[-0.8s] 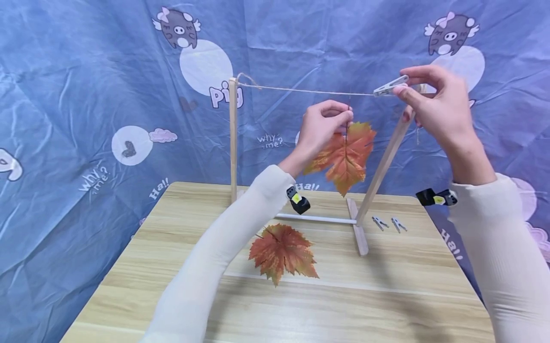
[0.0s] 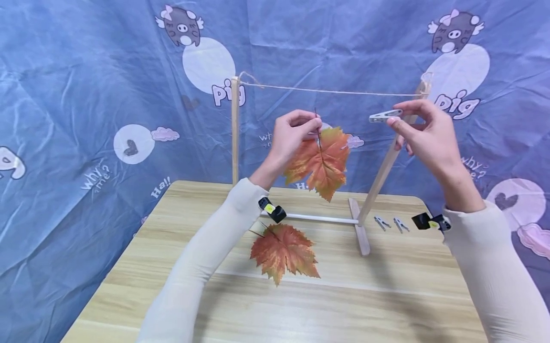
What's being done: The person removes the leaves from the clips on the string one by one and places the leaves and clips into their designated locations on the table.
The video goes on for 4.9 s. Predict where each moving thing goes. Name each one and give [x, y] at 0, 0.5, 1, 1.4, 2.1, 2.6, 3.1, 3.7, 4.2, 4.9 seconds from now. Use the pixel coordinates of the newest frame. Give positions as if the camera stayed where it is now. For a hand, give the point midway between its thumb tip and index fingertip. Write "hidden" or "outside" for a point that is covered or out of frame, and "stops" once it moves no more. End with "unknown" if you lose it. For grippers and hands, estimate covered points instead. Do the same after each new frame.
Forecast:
orange maple leaf: [321, 161] [311, 168] [301, 179] [296, 187] [284, 204] [278, 217] [279, 231] [280, 243] [278, 248] [276, 253]
pale gray clothespin: [385, 116] [381, 133] [378, 152] [378, 161] [374, 178] [373, 191] [378, 203] [379, 219] [377, 226] [376, 233]
left hand: [326, 118] [310, 126] [296, 138] [287, 148] [273, 169] [265, 184] [260, 201] [259, 218] [258, 230] [258, 239]
right hand: [398, 111] [393, 129] [391, 150] [390, 159] [385, 179] [385, 193] [390, 206] [388, 222] [386, 230] [387, 238]

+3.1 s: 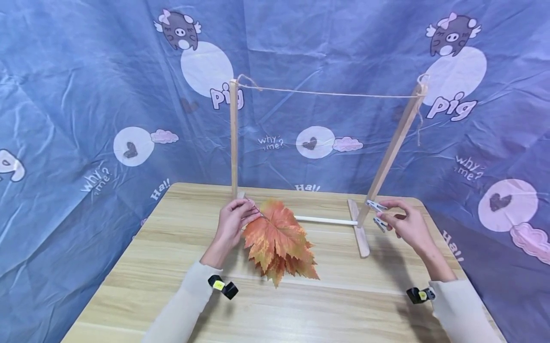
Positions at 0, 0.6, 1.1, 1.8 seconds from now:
orange maple leaf: [276, 234] [278, 246] [276, 251] [274, 256]
pale gray clothespin: [376, 207] [377, 222] [376, 230] [375, 237]
left hand: [257, 204] [257, 221] [255, 233] [255, 242]
right hand: [388, 209] [386, 225] [385, 233] [386, 242]

